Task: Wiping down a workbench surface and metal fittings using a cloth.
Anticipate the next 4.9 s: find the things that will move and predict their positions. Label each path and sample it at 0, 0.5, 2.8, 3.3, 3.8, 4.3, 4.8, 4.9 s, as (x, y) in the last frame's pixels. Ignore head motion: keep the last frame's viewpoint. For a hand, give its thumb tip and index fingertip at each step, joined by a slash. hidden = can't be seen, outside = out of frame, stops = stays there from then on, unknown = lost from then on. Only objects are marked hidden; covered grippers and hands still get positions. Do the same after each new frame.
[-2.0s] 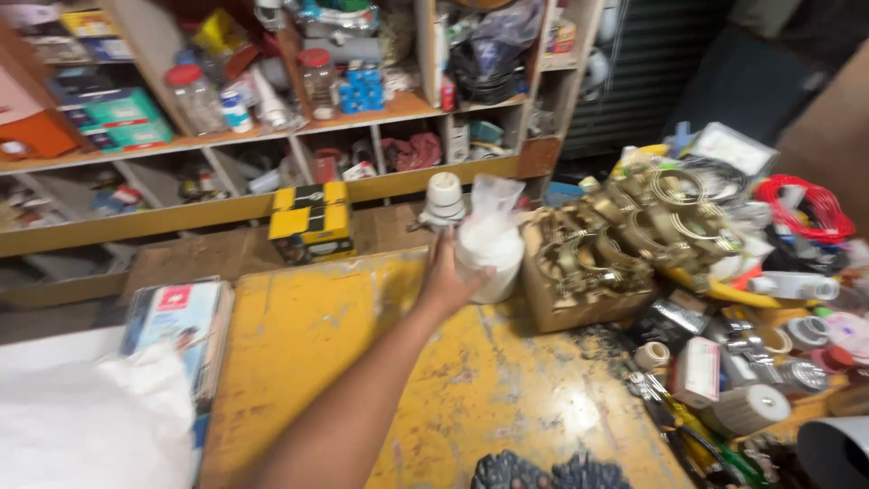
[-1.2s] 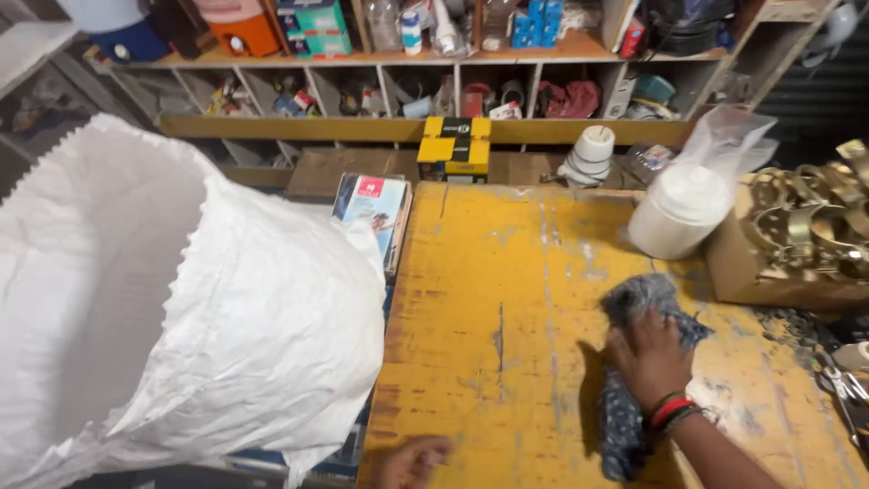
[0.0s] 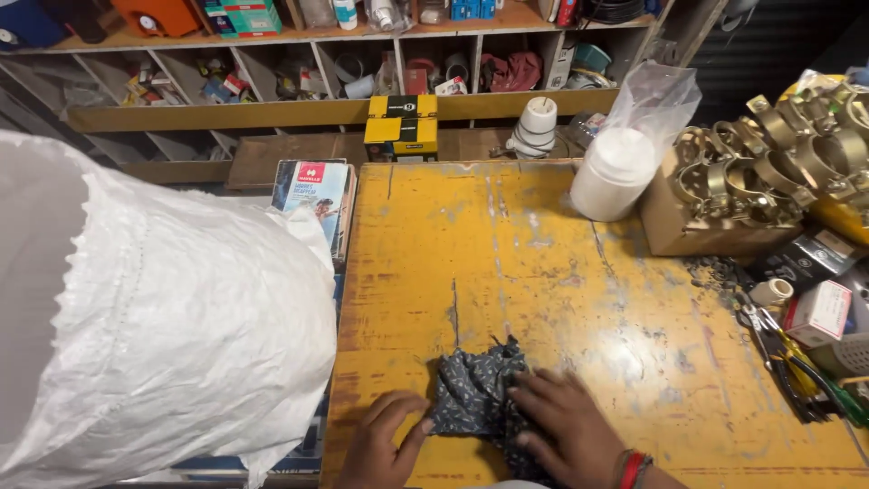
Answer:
dark blue patterned cloth: (486, 394) (502, 243) (601, 346) (576, 326) (535, 300) (421, 398) (394, 421) (460, 422)
left hand: (427, 421)/(423, 406) (374, 416)/(376, 404) unknown
right hand: (525, 430)/(514, 391) (476, 271)/(485, 239) (580, 392)/(596, 353) (542, 333)/(554, 299) (501, 292)/(502, 255) (434, 461)/(405, 429) outside/(385, 478) outside/(442, 466)

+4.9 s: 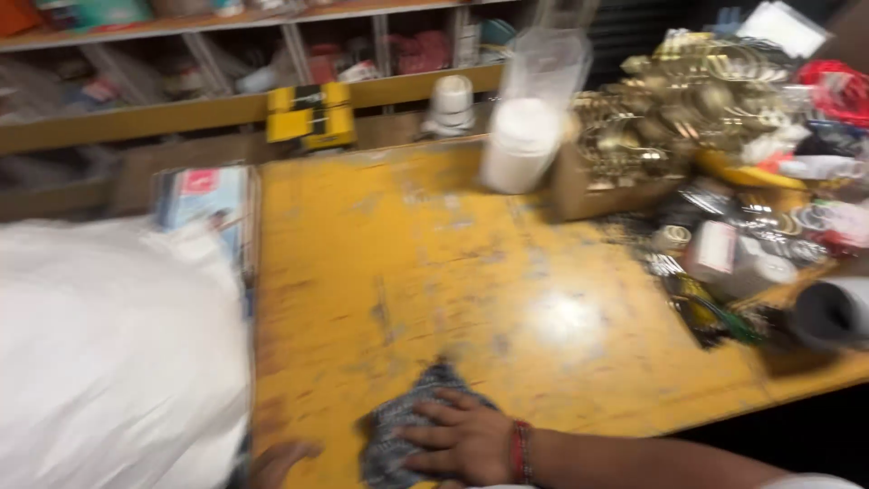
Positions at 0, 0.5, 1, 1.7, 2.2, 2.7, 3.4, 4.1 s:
dark blue patterned cloth: (421, 421) (549, 389) (482, 375) (436, 284) (427, 254) (431, 245) (417, 285) (436, 308)
left hand: (307, 478)/(309, 448) (341, 460)/(323, 425) (344, 483)/(321, 441) (347, 468)/(325, 432) (333, 452)/(329, 444) unknown
right hand: outside/(409, 469) (503, 436)/(503, 380) (479, 446)/(469, 382) (436, 314)/(441, 279) (386, 304)/(385, 262) (382, 284)/(398, 240) (482, 309)/(476, 309) (450, 283)/(436, 288)

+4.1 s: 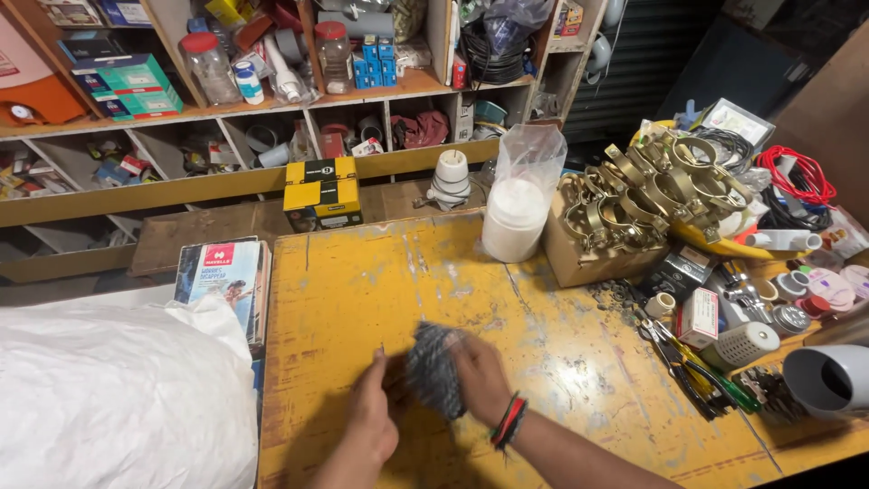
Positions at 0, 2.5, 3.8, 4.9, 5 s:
dark blue patterned cloth: (434, 369) (484, 304) (449, 271) (471, 379) (456, 365)
left hand: (394, 358)/(417, 368) (327, 428)/(317, 421) (344, 407)/(333, 411) (336, 360)/(321, 344) (340, 401)/(327, 384)
right hand: (447, 344)/(433, 349) (451, 313)/(460, 284) (432, 298)/(425, 276) (544, 298)/(549, 293) (524, 311)/(525, 307)

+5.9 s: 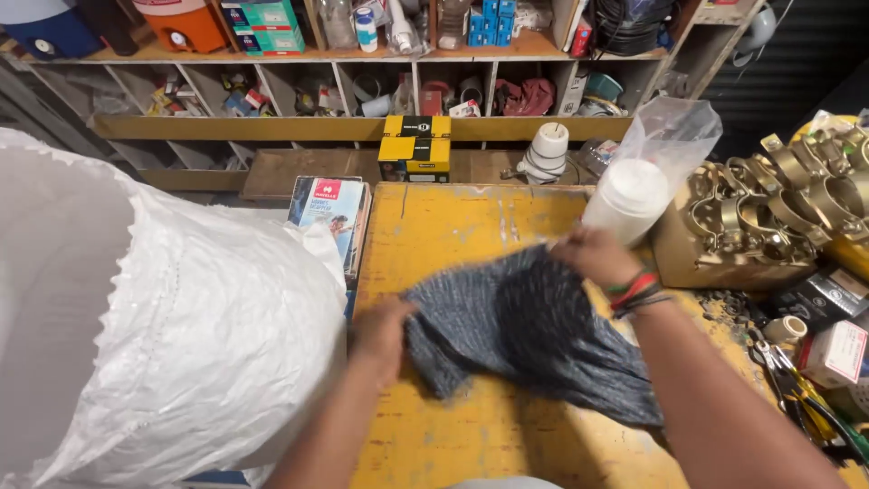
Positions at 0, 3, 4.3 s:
dark blue patterned cloth: (523, 323) (480, 344) (494, 373)
left hand: (417, 303)/(425, 300) (478, 405)/(495, 364) (483, 377)/(480, 360)
right hand: (551, 250)/(556, 254) (604, 455)/(601, 444) unknown

